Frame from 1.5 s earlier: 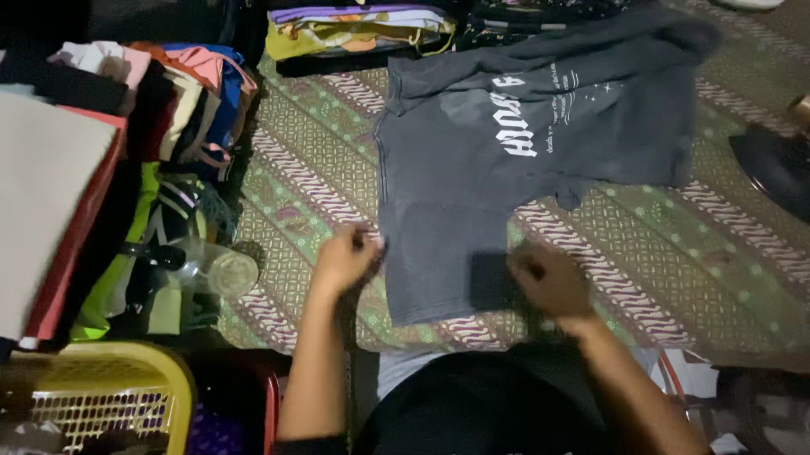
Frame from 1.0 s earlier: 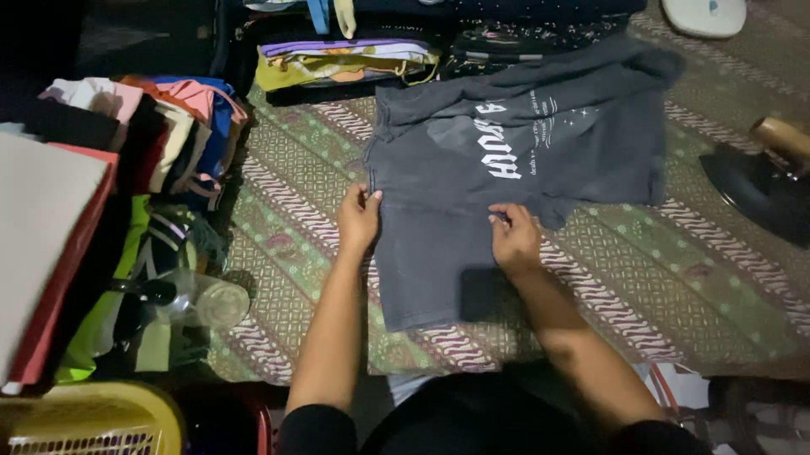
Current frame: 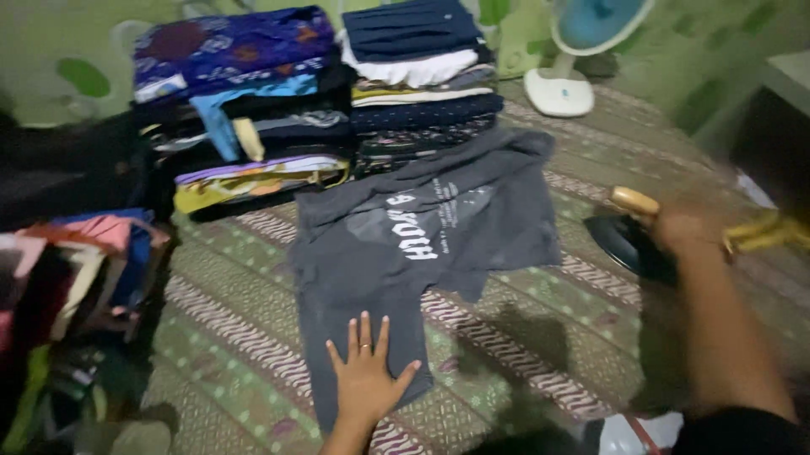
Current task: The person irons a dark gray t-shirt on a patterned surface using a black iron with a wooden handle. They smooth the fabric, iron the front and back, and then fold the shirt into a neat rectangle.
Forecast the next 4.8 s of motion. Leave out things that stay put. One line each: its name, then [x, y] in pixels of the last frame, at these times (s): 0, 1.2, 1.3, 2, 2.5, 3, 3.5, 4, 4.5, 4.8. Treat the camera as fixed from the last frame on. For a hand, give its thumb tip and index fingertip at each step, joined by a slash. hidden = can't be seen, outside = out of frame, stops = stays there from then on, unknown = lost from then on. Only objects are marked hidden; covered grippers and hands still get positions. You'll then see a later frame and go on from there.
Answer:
black iron with wooden handle: [643, 240] [386, 370] [359, 354] [338, 423] [333, 435] [390, 346] [316, 323] [333, 372] [530, 325] [632, 250]
left hand: [419, 363]/[383, 321] [317, 404]/[295, 378] [318, 407]/[293, 377] [268, 397]/[247, 385] [239, 387]/[242, 377] [310, 331]/[309, 341] [294, 320]/[300, 326] [249, 335]/[243, 328] [301, 355]/[316, 334] [308, 350]/[313, 333]
right hand: [643, 217]/[666, 222] [393, 331]/[404, 322] [362, 318]/[374, 317] [340, 383]/[344, 374] [344, 390]/[350, 395] [420, 302]/[426, 315] [355, 283]/[369, 291] [337, 352]/[335, 355] [528, 295]/[526, 299] [645, 221]/[652, 210]

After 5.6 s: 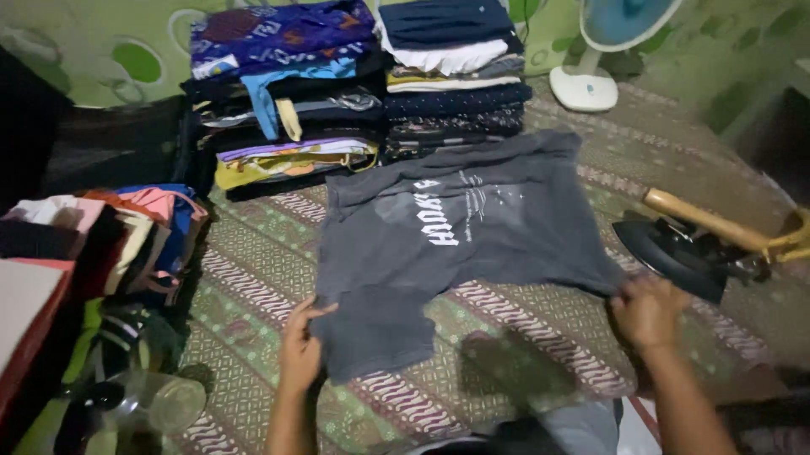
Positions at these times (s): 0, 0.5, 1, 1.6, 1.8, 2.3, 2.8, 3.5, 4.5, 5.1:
dark gray printed t-shirt: [443, 238] [477, 334] [461, 295] [477, 288] [477, 337] [472, 354] [462, 315] [431, 137] [465, 273] [458, 277]
left hand: [320, 334]/[328, 315] outside/[251, 451] [279, 302]/[305, 303] [301, 345]/[307, 350] [236, 375]/[249, 371] [283, 352]/[290, 355] [246, 265]/[258, 265] [172, 189]/[187, 199] [271, 355]/[275, 365] [277, 377]/[283, 382]
right hand: [616, 300]/[623, 293] [762, 404]/[755, 391] [623, 287]/[638, 272] [664, 322]/[678, 322] [721, 359]/[713, 338] [630, 345]/[664, 308] [622, 248]/[615, 235] [647, 112]/[640, 107] [662, 294]/[660, 279] [687, 303]/[689, 304]

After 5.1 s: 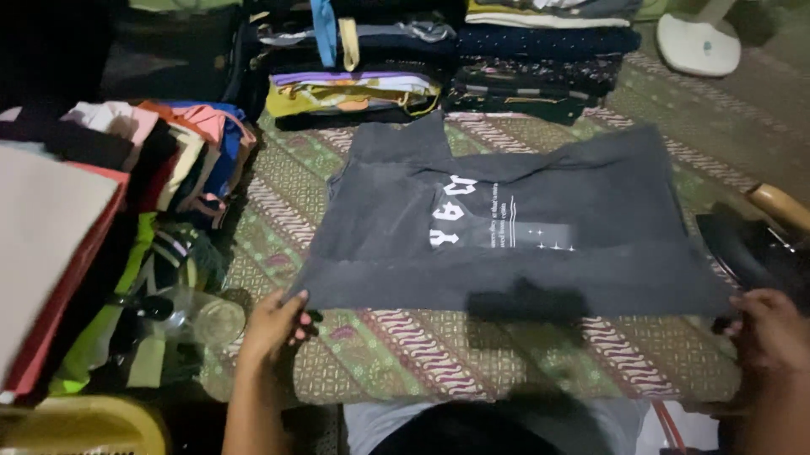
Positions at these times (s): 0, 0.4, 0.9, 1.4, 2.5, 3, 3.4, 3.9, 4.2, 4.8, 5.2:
dark gray printed t-shirt: [500, 227] [506, 238] [499, 237] [498, 240] [500, 240] [503, 235] [513, 238] [494, 239] [502, 240] [502, 240] [493, 242]
left hand: [303, 297]/[307, 302] [296, 314]/[293, 316] [285, 316]/[289, 323] [292, 332]/[290, 328] [437, 294]/[440, 266] [313, 335]/[284, 331] [314, 313]/[285, 297] [358, 299]/[352, 276] [431, 269]/[440, 261] [438, 270]/[433, 266] [434, 266]/[429, 259]
right hand: [735, 296]/[737, 298] [738, 309]/[749, 308] [738, 308]/[746, 298] [733, 314]/[739, 309] [681, 286]/[689, 261] [721, 322]/[758, 327] unknown

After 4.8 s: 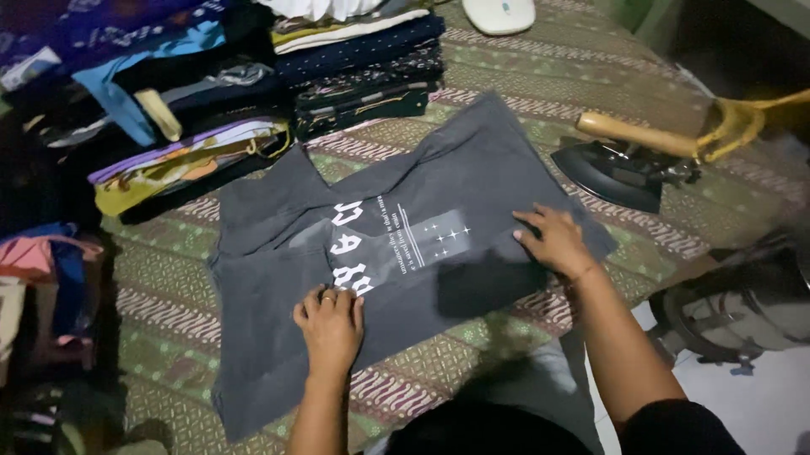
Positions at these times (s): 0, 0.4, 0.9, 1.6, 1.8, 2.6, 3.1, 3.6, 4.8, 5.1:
black iron with wooden handle: [620, 164] [620, 164] [620, 164] [620, 164] [620, 164] [609, 167] [640, 199] [581, 267] [534, 244] [539, 256]
left hand: [358, 302]/[352, 299] [351, 300]/[344, 295] [420, 331]/[414, 294] [424, 264]/[419, 266] [424, 264]/[418, 266] [462, 317]/[452, 275] [462, 317]/[451, 274] [461, 315]/[439, 268] [445, 248]/[442, 249] [448, 253]/[442, 253]
right hand: [520, 237]/[517, 218] [531, 230]/[534, 228] [535, 248]/[547, 217] [565, 214]/[569, 207] [572, 214]/[572, 208] [593, 151]/[619, 117] [645, 182]/[667, 173] [598, 252]/[589, 229] [525, 222]/[530, 226] [526, 235]/[531, 237]

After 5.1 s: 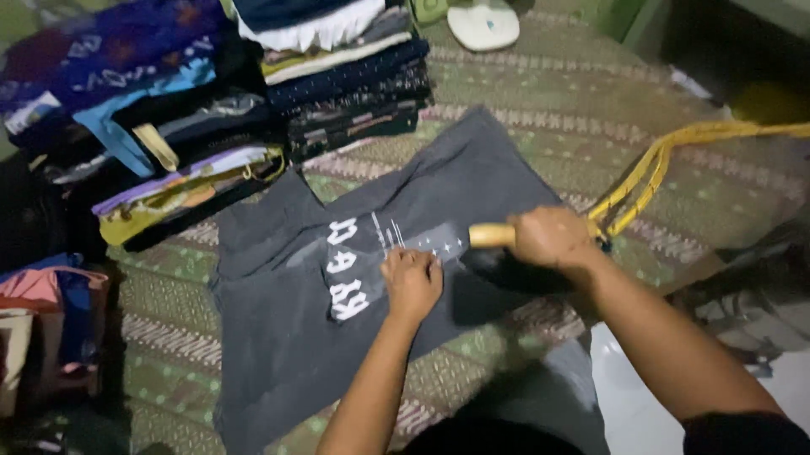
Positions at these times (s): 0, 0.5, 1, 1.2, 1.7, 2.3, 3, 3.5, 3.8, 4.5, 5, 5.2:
dark gray printed t-shirt: [386, 272] [386, 272] [386, 272] [386, 272] [386, 272] [386, 272] [386, 272] [368, 284] [383, 269] stops
black iron with wooden handle: [525, 259] [511, 305] [476, 285] [466, 309] [438, 312] [411, 304] [409, 345] [368, 374] [314, 417] [378, 374] [550, 263] [533, 281]
left hand: [438, 262]/[432, 263] [377, 333]/[361, 321] [346, 325]/[342, 321] [349, 325]/[345, 323] [346, 321]/[341, 321] [241, 401]/[213, 427] [225, 413]/[205, 427] [230, 445]/outside outside [247, 417]/[208, 417] [356, 375]/[299, 361] [353, 376]/[292, 362]
right hand: [513, 239]/[518, 240] [504, 303]/[504, 293] [456, 256]/[474, 266] [445, 287]/[461, 291] [394, 289]/[423, 294] [389, 285]/[391, 284] [376, 344]/[384, 336] [329, 377]/[335, 374] [279, 423]/[278, 424] [348, 383]/[340, 375] [545, 250]/[550, 234] [525, 275]/[526, 264]

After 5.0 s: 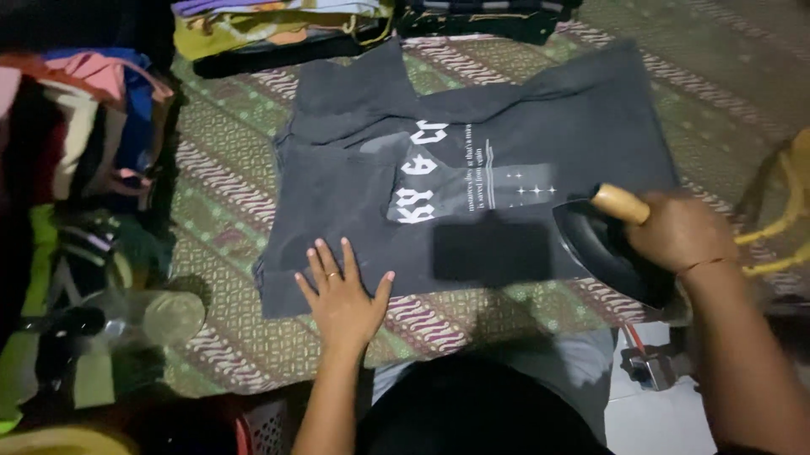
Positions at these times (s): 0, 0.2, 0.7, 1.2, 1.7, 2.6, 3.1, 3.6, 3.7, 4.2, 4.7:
dark gray printed t-shirt: [468, 183] [468, 183] [468, 183] [468, 183] [468, 183] [468, 183] [468, 183] [448, 197] [445, 194] stops
black iron with wooden handle: [620, 246] [595, 257] [631, 242] [667, 232] [561, 235] [536, 218] [465, 245] [442, 260] [431, 271] [307, 295] [378, 301]
left hand: [391, 278]/[340, 244] [389, 277]/[336, 242] [445, 277]/[418, 235] [447, 276]/[418, 233] [448, 274]/[419, 233] [411, 277]/[393, 245] [266, 297]/[252, 307] [270, 302]/[248, 303] [268, 306]/[247, 307] [200, 347]/[195, 323] [263, 309]/[243, 302]
right hand: [634, 231]/[643, 217] [598, 248]/[602, 238] [644, 221]/[641, 215] [682, 218]/[676, 198] [562, 214]/[556, 209] [534, 200]/[538, 196] [455, 225]/[460, 219] [436, 257]/[431, 236] [427, 262]/[424, 252] [271, 280]/[279, 282] [359, 293]/[359, 282]

